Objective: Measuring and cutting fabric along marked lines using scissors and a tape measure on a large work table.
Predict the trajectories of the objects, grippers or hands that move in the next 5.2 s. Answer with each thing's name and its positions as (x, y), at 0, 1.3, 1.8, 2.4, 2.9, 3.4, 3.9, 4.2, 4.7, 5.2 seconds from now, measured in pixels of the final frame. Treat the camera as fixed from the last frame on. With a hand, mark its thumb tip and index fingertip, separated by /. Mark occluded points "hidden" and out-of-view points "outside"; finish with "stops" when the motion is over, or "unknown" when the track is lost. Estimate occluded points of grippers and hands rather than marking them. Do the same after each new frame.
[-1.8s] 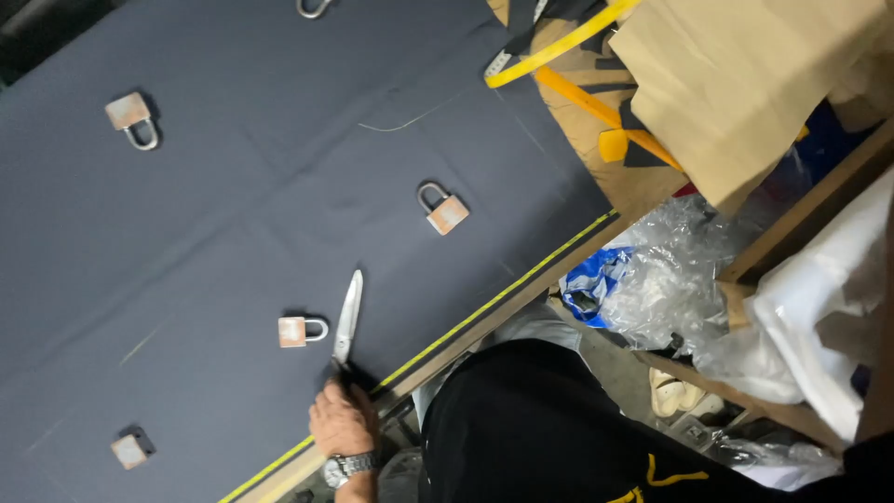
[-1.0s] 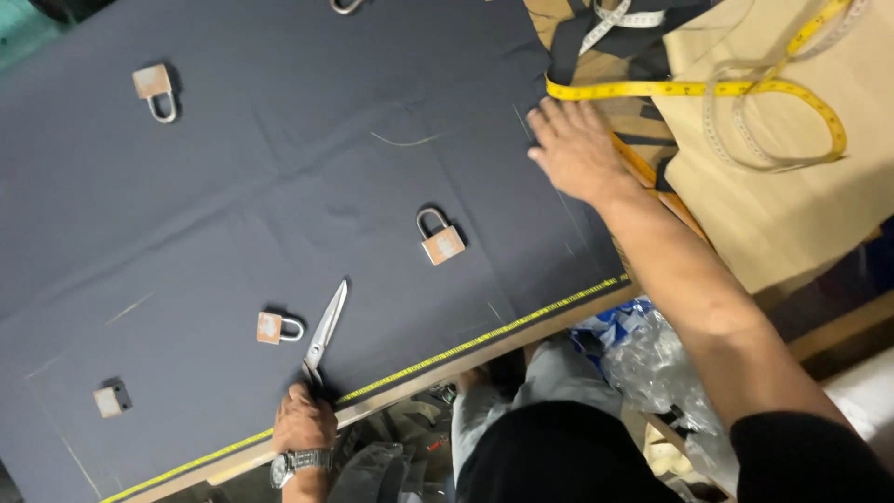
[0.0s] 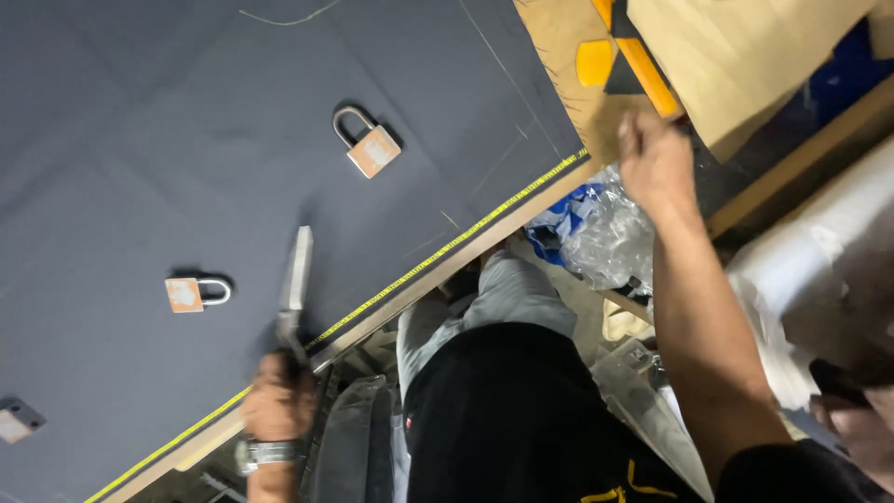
large metal scissors: (293, 300) (397, 282) (247, 319) (201, 357) (202, 359) (174, 377) (222, 367) (422, 232) (434, 219) (446, 205)
left hand: (307, 369)/(289, 366) (432, 345)/(427, 325) (187, 443)/(180, 428) outside outside outside (139, 429)/(135, 432) (198, 451)/(209, 456) (264, 391)/(217, 388) (84, 500)/outside
right hand: (628, 124)/(627, 134) (394, 276)/(380, 256) (258, 352)/(271, 322) (208, 379)/(203, 332) (200, 379)/(204, 329) (209, 398)/(189, 357) (242, 387)/(241, 345) (443, 271)/(441, 254) unknown

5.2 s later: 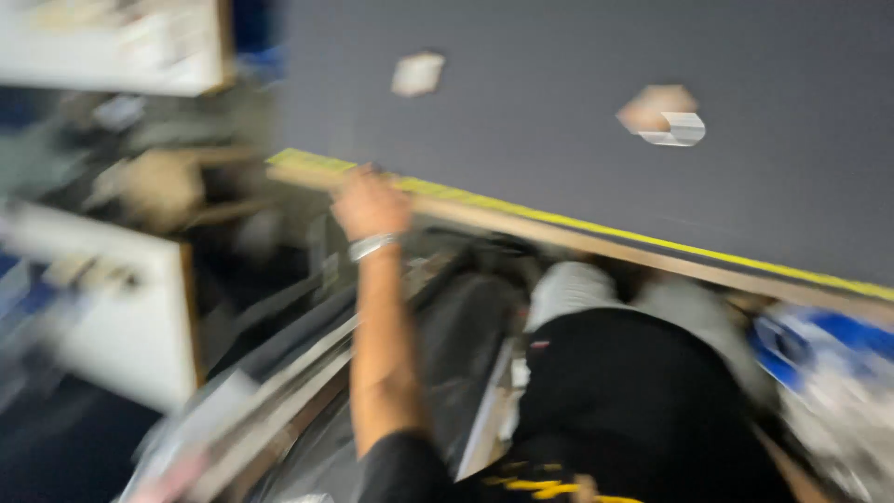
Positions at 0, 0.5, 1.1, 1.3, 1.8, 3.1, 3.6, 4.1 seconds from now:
left hand: (401, 186)/(379, 176) (797, 320)/(791, 306) outside/(893, 429) outside outside outside outside outside
right hand: (887, 242)/outside outside outside outside outside outside stops

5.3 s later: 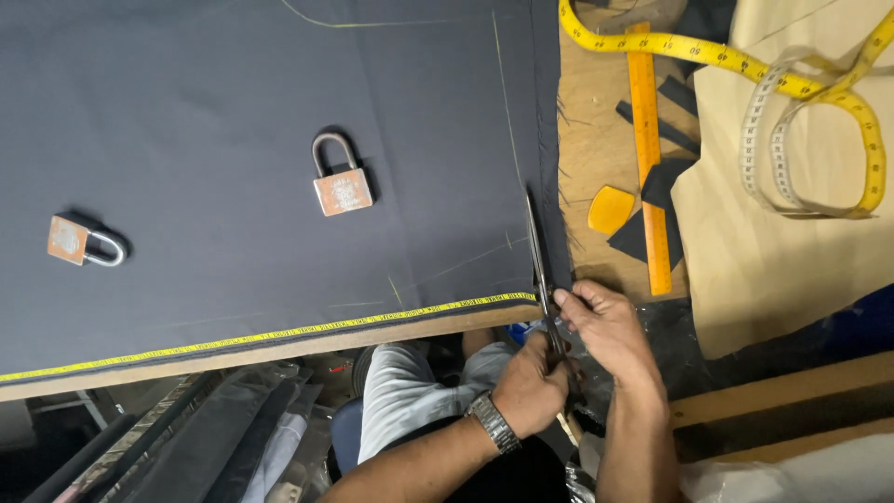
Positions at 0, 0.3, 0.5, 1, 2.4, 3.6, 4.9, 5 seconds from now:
large metal scissors: (542, 279) (538, 269) (535, 257) (532, 240) (522, 167) (514, 130) (248, 336) (252, 329)
dark gray fabric sheet: (272, 168) (272, 168) (272, 168) (272, 168) (272, 168) (272, 168) (97, 102) (29, 124)
left hand: (568, 364)/(564, 350) (561, 357)/(565, 348) (558, 343)/(561, 331) (558, 328)/(563, 323) (547, 248)/(544, 250) (536, 212)/(543, 215) (275, 417)/(267, 413) (283, 409)/(279, 404)
right hand: (559, 294)/(558, 308) (558, 295)/(558, 310) (559, 296)/(558, 310) (563, 298)/(551, 303) (560, 297)/(558, 312) (556, 295)/(559, 313) outside outside

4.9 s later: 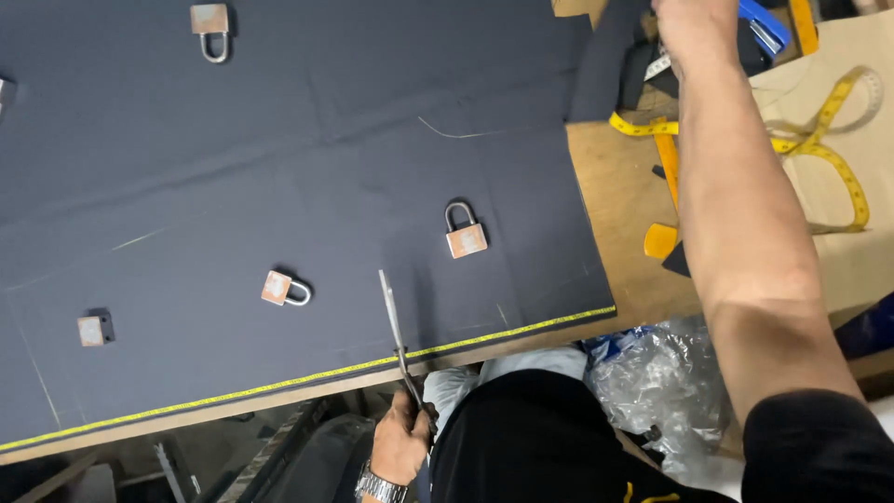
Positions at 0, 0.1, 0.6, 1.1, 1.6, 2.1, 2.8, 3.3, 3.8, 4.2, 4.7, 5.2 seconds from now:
large metal scissors: (400, 349) (404, 343) (414, 343) (282, 346) (179, 366) (159, 368) (92, 494) (79, 478) (83, 466) (87, 461) (72, 449) (59, 439)
dark gray fabric sheet: (293, 196) (127, 319) stops
left hand: (424, 410)/(415, 410) (433, 402)/(425, 401) (454, 415)/(444, 412) (310, 406)/(307, 408) (195, 431)/(202, 410) (160, 440)/(175, 415) outside outside outside outside outside/(72, 499) (43, 502)/(63, 486)
right hand: (639, 24)/(625, 44) (600, 29)/(601, 53) (547, 160)/(555, 122) (448, 237)/(447, 218) (280, 368)/(280, 343) (282, 357)/(284, 346) (88, 414)/(63, 374) (86, 415)/(55, 376) (88, 415)/(66, 374) (92, 414)/(62, 375) stops

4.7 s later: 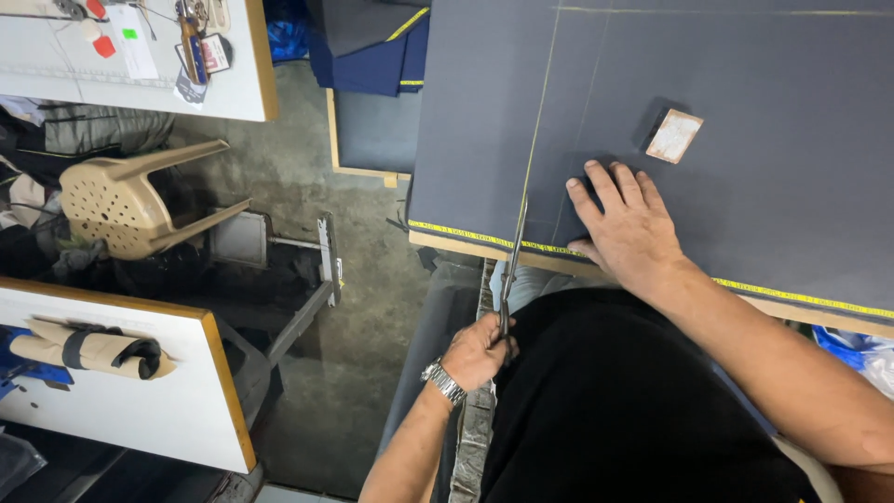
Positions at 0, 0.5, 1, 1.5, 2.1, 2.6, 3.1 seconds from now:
large metal scissors: (513, 270) (515, 255) (517, 240) (522, 213) (530, 178) (534, 153) (539, 130)
left hand: (510, 345)/(514, 327) (517, 328)/(520, 314) (521, 314)/(524, 305) (525, 293)/(527, 288) (533, 259)/(537, 253) (540, 234)/(542, 227) (547, 212)/(547, 205)

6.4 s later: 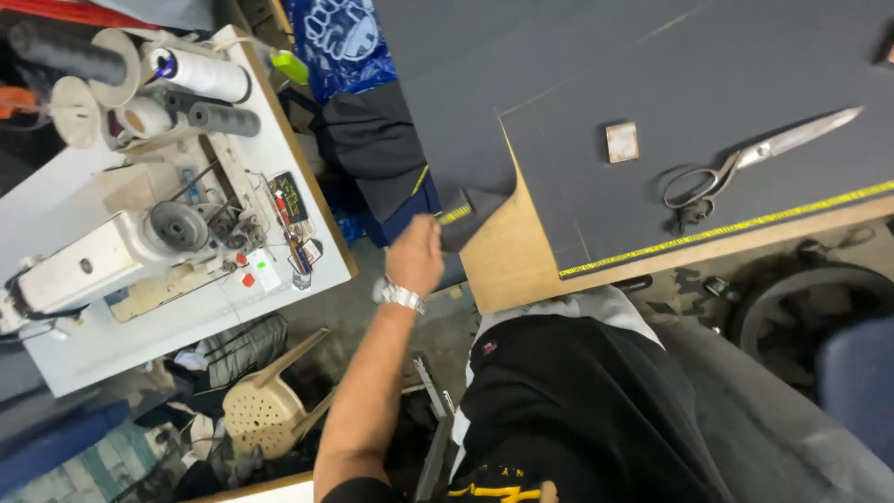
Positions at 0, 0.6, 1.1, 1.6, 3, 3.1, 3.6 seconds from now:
large metal scissors: (747, 158) (747, 158) (747, 158) (747, 158) (766, 149) (764, 148) (692, 211)
dark gray fabric sheet: (629, 112) (619, 97) (620, 22) outside outside stops
copper-colored padlock: hidden hidden outside outside (425, 77) stops
left hand: (436, 230)/(434, 225) (383, 47)/(379, 53) outside outside (573, 235)/(586, 213) (575, 255)/(589, 234) (591, 271)/(601, 265)

